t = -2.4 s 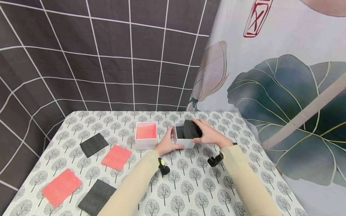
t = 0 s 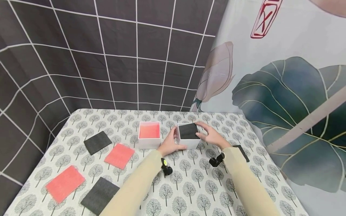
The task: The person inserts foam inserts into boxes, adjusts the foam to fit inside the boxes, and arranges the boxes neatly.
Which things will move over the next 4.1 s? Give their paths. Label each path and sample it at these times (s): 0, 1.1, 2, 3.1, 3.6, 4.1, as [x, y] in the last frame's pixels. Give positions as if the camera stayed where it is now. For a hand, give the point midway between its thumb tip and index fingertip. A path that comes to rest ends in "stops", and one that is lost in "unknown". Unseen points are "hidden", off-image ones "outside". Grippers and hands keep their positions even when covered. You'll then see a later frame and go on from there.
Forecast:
black foam sheet: [242, 152] [242, 152] [242, 152] [242, 152] [232, 152] [234, 152]
right hand: [198, 128] [194, 132] [200, 129] [220, 145] [234, 151] [240, 154]

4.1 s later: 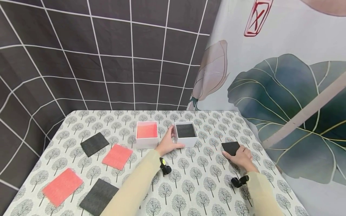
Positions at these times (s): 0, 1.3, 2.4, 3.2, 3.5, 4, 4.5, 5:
black foam sheet: [231, 148] [231, 148] [216, 138] [199, 131] [194, 129] [189, 128] [186, 128] [185, 129]
right hand: [236, 150] [237, 152] [220, 139] [203, 132] [198, 130] [193, 128] [190, 128] [189, 130]

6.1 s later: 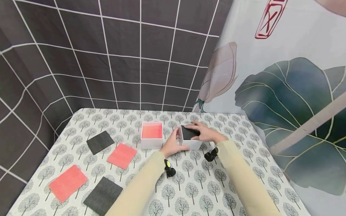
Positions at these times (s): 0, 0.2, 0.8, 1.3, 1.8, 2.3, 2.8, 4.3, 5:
black foam sheet: [103, 196] [103, 196] [103, 196] [103, 196] [103, 196] [103, 196] [103, 196] [110, 192] [107, 192]
left hand: [187, 137] [187, 137] [187, 137] [187, 137] [187, 137] [184, 143] [172, 158] [111, 190] [109, 192]
right hand: [191, 133] [190, 133] [202, 129] [200, 134] [197, 136] stops

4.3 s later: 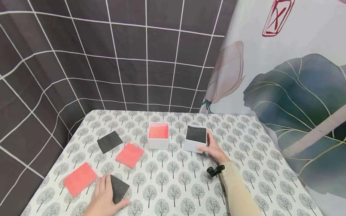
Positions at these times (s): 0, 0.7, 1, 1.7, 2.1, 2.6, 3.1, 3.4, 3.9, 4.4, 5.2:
black foam sheet: [117, 188] [115, 189] [118, 190] [118, 185] [125, 180] [137, 171] [150, 164] [159, 162] [174, 158] [183, 153] [195, 142]
left hand: [119, 188] [117, 189] [121, 189] [121, 183] [127, 177] [140, 168] [155, 161] [163, 159] [177, 156] [188, 151] [199, 142]

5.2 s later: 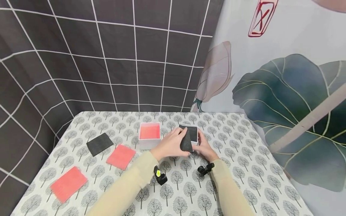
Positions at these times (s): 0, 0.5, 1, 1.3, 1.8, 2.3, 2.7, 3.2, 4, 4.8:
black foam sheet: [186, 141] [191, 135] [191, 133] [191, 133] [191, 134] [191, 135] [186, 133] [187, 133] [191, 134] [191, 135]
left hand: [190, 141] [196, 135] [196, 133] [197, 134] [197, 134] [197, 135] [187, 131] [184, 135] [196, 136] [195, 134]

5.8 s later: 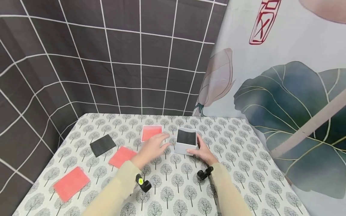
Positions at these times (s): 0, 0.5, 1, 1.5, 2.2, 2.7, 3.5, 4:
black foam sheet: [103, 145] [103, 145] [103, 145] [106, 142] [107, 143] [106, 143] [117, 142] [132, 151]
left hand: [172, 140] [152, 136] [127, 130] [106, 139] [108, 143] [107, 144] [118, 142] [133, 152]

